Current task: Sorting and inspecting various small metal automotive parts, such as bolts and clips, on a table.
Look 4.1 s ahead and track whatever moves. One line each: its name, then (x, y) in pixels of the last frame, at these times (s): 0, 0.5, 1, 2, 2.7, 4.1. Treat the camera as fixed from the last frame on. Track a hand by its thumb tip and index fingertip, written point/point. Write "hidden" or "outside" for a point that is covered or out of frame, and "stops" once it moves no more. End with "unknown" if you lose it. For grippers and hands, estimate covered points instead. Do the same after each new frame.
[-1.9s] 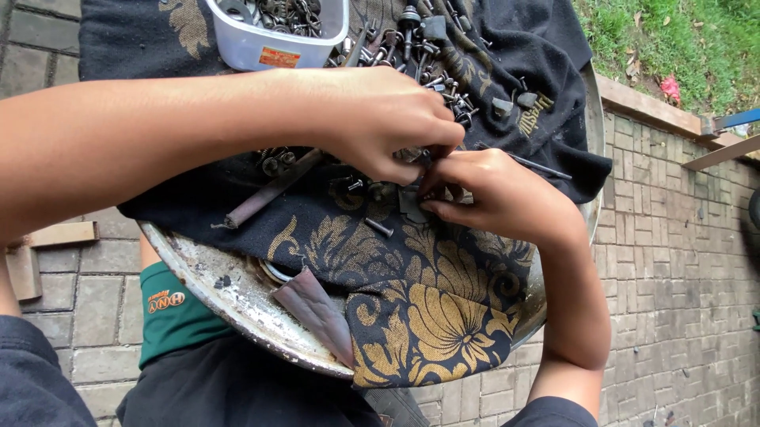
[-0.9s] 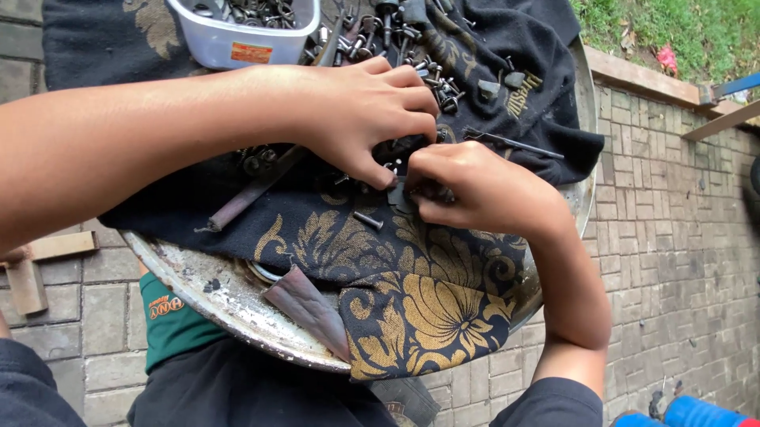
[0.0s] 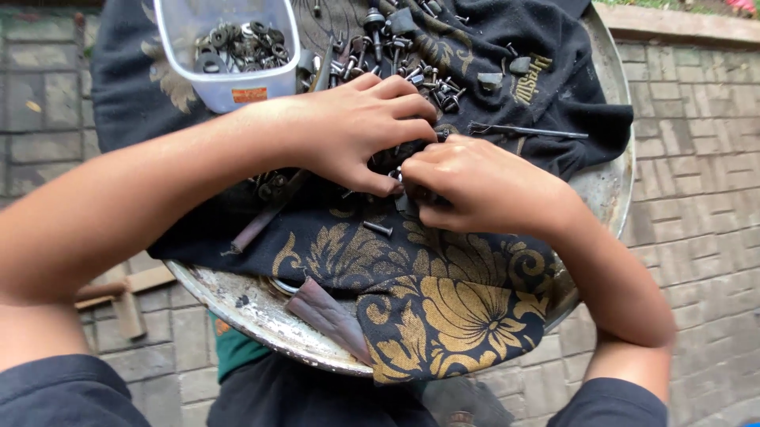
handful of small metal bolts: (430, 198) (431, 190) (433, 182) (427, 186) (432, 193) (428, 185)
left hand: (392, 192)/(432, 138) (403, 192)/(440, 142) (401, 192)/(442, 132) (407, 203)/(440, 130) stops
right hand: (426, 209)/(436, 194) (422, 201)/(428, 191) (432, 191)/(429, 178) (426, 197)/(418, 190) (431, 205)/(422, 196) (426, 195)/(422, 184)

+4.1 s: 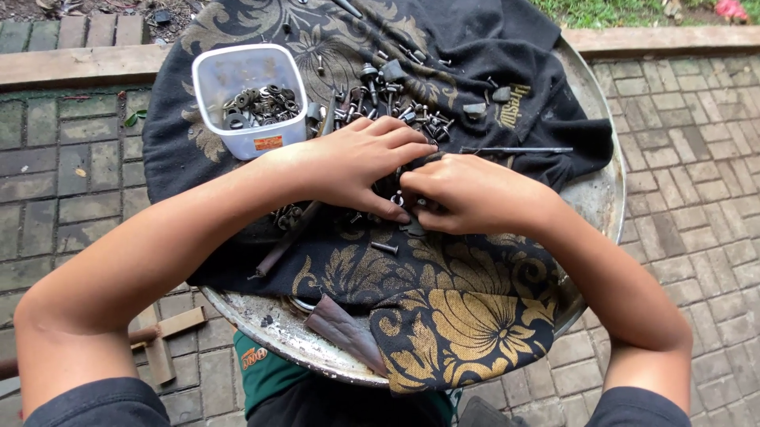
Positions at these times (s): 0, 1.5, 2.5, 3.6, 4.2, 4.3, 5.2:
right hand: (424, 213)/(420, 204) (425, 220)/(440, 206) (425, 216)/(435, 201) (414, 216)/(448, 199) (424, 208)/(445, 196) (428, 205)/(448, 194) (429, 215)/(440, 202)

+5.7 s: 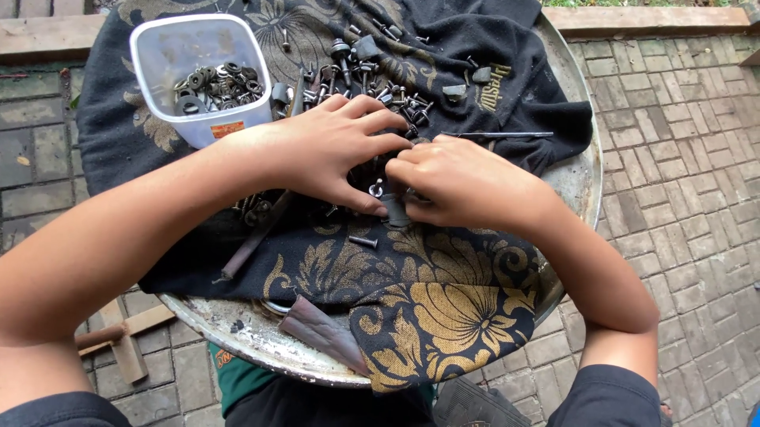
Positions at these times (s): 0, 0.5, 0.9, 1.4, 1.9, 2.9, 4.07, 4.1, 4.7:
left hand: (382, 216)/(410, 147) (383, 216)/(412, 148) (383, 215)/(412, 147) (387, 213)/(414, 148) (398, 219)/(426, 152) (387, 216)/(416, 151) (387, 215)/(400, 155) (388, 215)/(395, 157) (382, 210)/(375, 167)
right hand: (408, 208)/(413, 187) (411, 206)/(414, 191) (405, 213)/(418, 199) (409, 215)/(417, 203) (417, 211)/(422, 198) (414, 220)/(420, 207) (409, 213)/(419, 197) stops

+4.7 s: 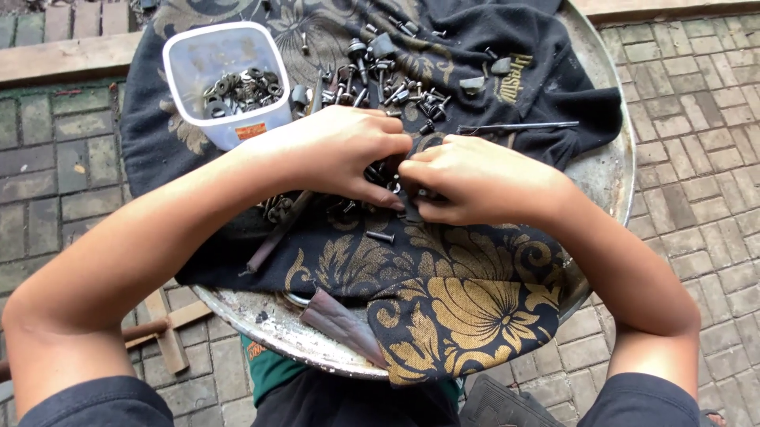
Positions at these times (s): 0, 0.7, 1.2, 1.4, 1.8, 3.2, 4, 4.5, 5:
handful of small metal bolts: (426, 193) (430, 180) (430, 183) (428, 189) (430, 185) (434, 179) (436, 179) (437, 177) (438, 167)
silver bolt with washer: (393, 186) (395, 183) hidden hidden hidden (411, 189) stops
bunch of small dark screws: hidden (373, 154) (379, 164) (379, 166) (382, 159) (383, 171) (386, 178) (389, 186) (382, 154)
left hand: (395, 206)/(387, 163) (388, 185)/(386, 165) (398, 187)/(391, 160) (395, 191)/(393, 159) (391, 174)/(395, 154) (395, 188)/(396, 178) (397, 193)/(397, 184) (394, 196)/(400, 190) (412, 163)/(410, 163)
right hand: (420, 209)/(430, 193) (417, 196)/(423, 177) (416, 197)/(423, 180) (415, 202)/(421, 189) (418, 199)/(424, 187) (414, 193)/(420, 178) (419, 195)/(422, 178) (415, 213)/(423, 179) (410, 180)/(430, 157)

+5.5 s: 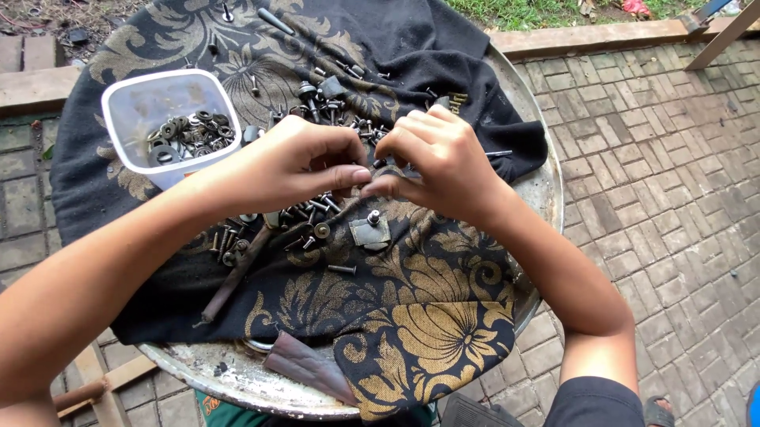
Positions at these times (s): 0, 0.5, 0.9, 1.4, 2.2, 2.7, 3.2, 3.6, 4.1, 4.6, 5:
handful of small metal bolts: (393, 171) (392, 170) (388, 173) (391, 195) (388, 210) (388, 208) (385, 207) (384, 206) (388, 215) stops
bunch of small dark screws: (336, 161) (338, 163) (325, 164) (336, 189) (337, 209) stops
left hand: (365, 173)/(362, 178) (364, 168)/(345, 189) (363, 177)/(357, 180) (342, 209)/(354, 202) (334, 231)/(346, 216) (340, 224)/(339, 210) (337, 231)/(338, 211) stops
right hand: (360, 191)/(380, 157) (358, 184)/(381, 161) (358, 186)/(378, 165) (375, 216)/(378, 191) (369, 231)/(373, 207) (376, 225)/(380, 206) (371, 221)/(386, 202) (374, 222)/(390, 207) (382, 235)/(389, 214) stops

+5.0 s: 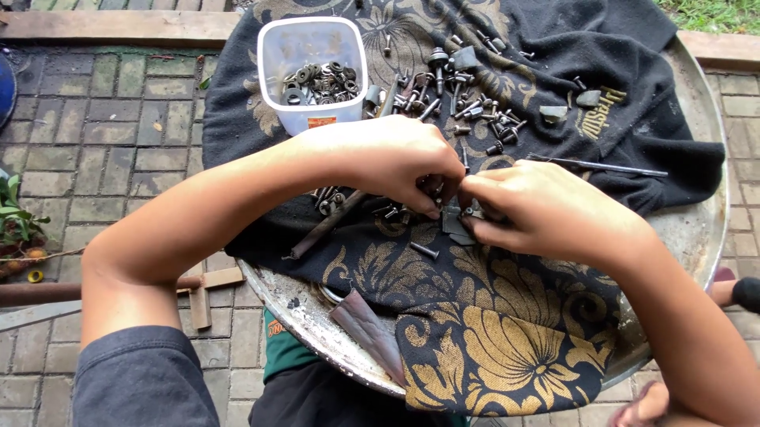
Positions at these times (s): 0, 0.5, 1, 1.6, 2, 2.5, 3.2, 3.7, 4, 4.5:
handful of small metal bolts: (482, 212) (485, 200) (488, 205) (491, 207) (495, 205) (491, 211) (494, 206) (491, 205) (490, 209) (502, 192)
bunch of small dark screws: (431, 185) (434, 185) (436, 186) (439, 190) (444, 194) (436, 196) (437, 194) (436, 194) (438, 192) hidden
left hand: (428, 214)/(436, 189) (438, 219)/(433, 189) (442, 208)/(447, 193) (444, 216)/(453, 199) (450, 213)/(454, 200) (441, 213)/(444, 203) stops
right hand: (471, 230)/(483, 210) (476, 214)/(475, 194) (478, 222)/(476, 201) (479, 219)/(482, 201) (482, 224)/(484, 201) (483, 223)/(477, 204) (481, 220)/(489, 204) (482, 220)/(488, 205) (477, 222)/(482, 206) (482, 209)/(500, 192)

